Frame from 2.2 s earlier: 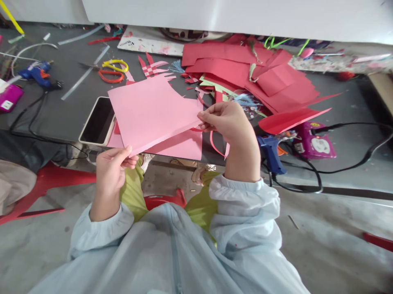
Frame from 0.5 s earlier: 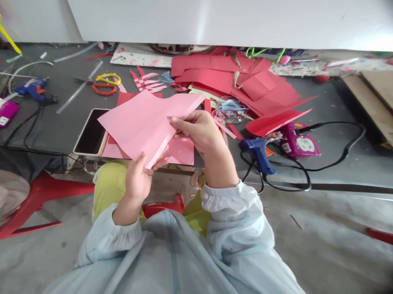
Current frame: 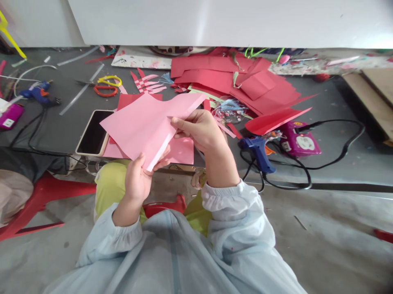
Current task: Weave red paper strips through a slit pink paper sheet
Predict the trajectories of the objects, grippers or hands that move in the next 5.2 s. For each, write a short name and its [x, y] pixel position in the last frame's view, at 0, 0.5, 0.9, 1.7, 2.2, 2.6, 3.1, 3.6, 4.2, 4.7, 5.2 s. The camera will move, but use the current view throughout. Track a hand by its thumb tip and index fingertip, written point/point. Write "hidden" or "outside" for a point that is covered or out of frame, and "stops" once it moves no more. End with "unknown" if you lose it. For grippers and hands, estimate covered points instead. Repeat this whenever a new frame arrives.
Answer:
pink paper sheet with a folded edge: [146, 127] [134, 130] [133, 126] [166, 175] [161, 154] [162, 159] [159, 153] [157, 153] [157, 153] [154, 151] [155, 149]
left hand: [145, 150]/[160, 145] [125, 142]/[141, 140] [66, 135]/[99, 144] [113, 140]/[119, 138] [147, 137]/[149, 116] [147, 143]/[152, 134] [142, 142]/[144, 134] [144, 147]/[142, 135] [146, 150]/[142, 136] [146, 149]/[146, 131] [147, 151]/[149, 132]
right hand: [169, 120]/[167, 120] [196, 94]/[193, 87] [192, 108]/[179, 111] [192, 114]/[191, 121] [175, 125]/[171, 129] [177, 131]/[169, 129] [175, 140]/[169, 132] [174, 144]/[169, 133] [171, 143]/[170, 132] [159, 146]/[161, 134] [161, 145]/[159, 135]

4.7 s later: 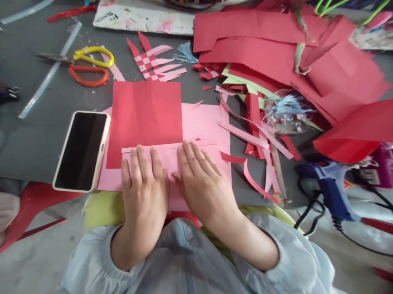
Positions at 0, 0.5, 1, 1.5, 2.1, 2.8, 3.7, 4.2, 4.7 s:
pink paper sheet with a folded edge: [173, 177] [173, 174] [178, 174] [180, 176] [172, 179] [177, 187] [172, 195] [157, 217] [156, 220]
left hand: [158, 173]/[158, 147] [161, 174]/[163, 149] [161, 175]/[164, 146] [163, 177]/[173, 154] [137, 169]/[137, 150] [127, 157]/[129, 152] [125, 166]/[123, 180] [141, 184]/[144, 183] [145, 190]/[142, 191]
right hand: [180, 170]/[180, 148] [184, 170]/[177, 150] [204, 164]/[205, 143] [202, 164]/[206, 143] [203, 163]/[205, 143] [193, 144]/[193, 139] [192, 154]/[191, 161] [148, 193]/[140, 167] [149, 201]/[143, 187]

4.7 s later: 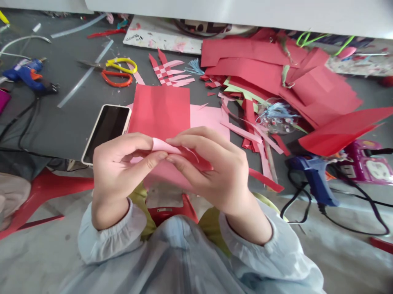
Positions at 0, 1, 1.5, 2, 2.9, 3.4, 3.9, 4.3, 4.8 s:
pink paper sheet with a folded edge: [173, 172] [177, 172] [177, 174] [177, 176] [175, 176] [177, 174] [176, 177] [173, 183] [164, 186]
left hand: [166, 151]/[163, 153] [172, 156]/[167, 145] [173, 155]/[164, 137] [173, 157]/[165, 143] [172, 159]/[162, 148] [172, 152]/[166, 144] [177, 152]/[168, 151] [183, 157]/[171, 156] [171, 156]/[163, 155]
right hand: [170, 154]/[164, 148] [170, 157]/[167, 149] [175, 154]/[162, 148] [176, 156]/[164, 153] [176, 157]/[164, 156] [180, 149]/[170, 149] [174, 148]/[173, 149] [175, 150]/[176, 155] [167, 153]/[167, 157]

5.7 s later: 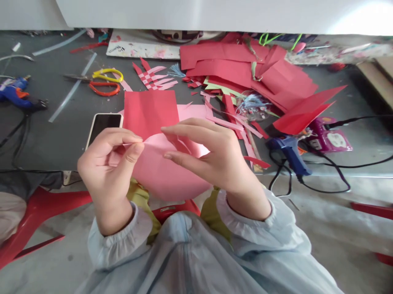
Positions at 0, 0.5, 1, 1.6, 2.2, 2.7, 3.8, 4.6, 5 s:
pink paper sheet with a folded edge: [168, 171] [186, 168] [181, 177] [174, 175] [199, 114] hidden [181, 128] [179, 124] [178, 125]
left hand: [145, 141]/[142, 144] [154, 150]/[147, 150] [157, 153]/[151, 156] [163, 160]/[160, 159] unknown
right hand: [163, 156]/[159, 138] [185, 140]/[165, 142] [164, 158]/[169, 159] [163, 163]/[167, 155] unknown

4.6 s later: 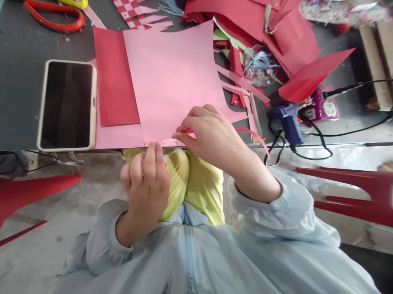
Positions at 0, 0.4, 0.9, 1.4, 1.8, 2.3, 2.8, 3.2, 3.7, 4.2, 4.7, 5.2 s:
pink paper sheet with a folded edge: [176, 84] [174, 84] [174, 84] [174, 85] [174, 85] [175, 83] [179, 82] [181, 82] [182, 82] [182, 84] [180, 82] [187, 80]
left hand: [166, 165]/[163, 143] [165, 165]/[165, 143] [163, 166]/[164, 143] [163, 169]/[171, 145] [166, 165]/[168, 142] [165, 163]/[168, 142] [174, 163]/[177, 138] [172, 163]/[178, 137] [170, 160]/[196, 135] [182, 162]/[184, 135] [178, 159]/[187, 138] [185, 159]/[195, 136]
right hand: [177, 134]/[179, 135] [175, 133]/[178, 136] [171, 129]/[177, 138] [172, 131]/[179, 138] [171, 134]/[178, 139] [203, 132]/[199, 133] [200, 127]/[202, 131] [202, 128]/[204, 131] [202, 128]/[202, 131] [196, 131]/[199, 134] [212, 130]/[208, 133] [214, 133]/[213, 137]

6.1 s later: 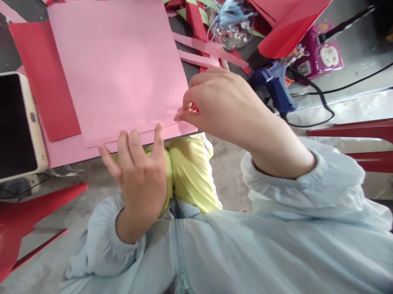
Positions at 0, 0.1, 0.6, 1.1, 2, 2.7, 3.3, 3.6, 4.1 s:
pink paper sheet with a folded edge: [122, 69] [119, 69] [120, 68] [122, 64] [123, 68] [125, 75] [121, 76] [130, 76] [125, 75]
left hand: [162, 154]/[161, 128] [166, 151]/[164, 124] [163, 148]/[178, 122] [164, 148]/[185, 116] [155, 157]/[164, 127] [108, 176]/[107, 149] [108, 176]/[86, 153] [172, 167]/[173, 144] [168, 163]/[155, 139]
right hand: [176, 114]/[183, 119] [174, 113]/[182, 117] [208, 123]/[194, 115] [206, 136]/[189, 120] [203, 143]/[188, 127] [204, 149]/[190, 130] stops

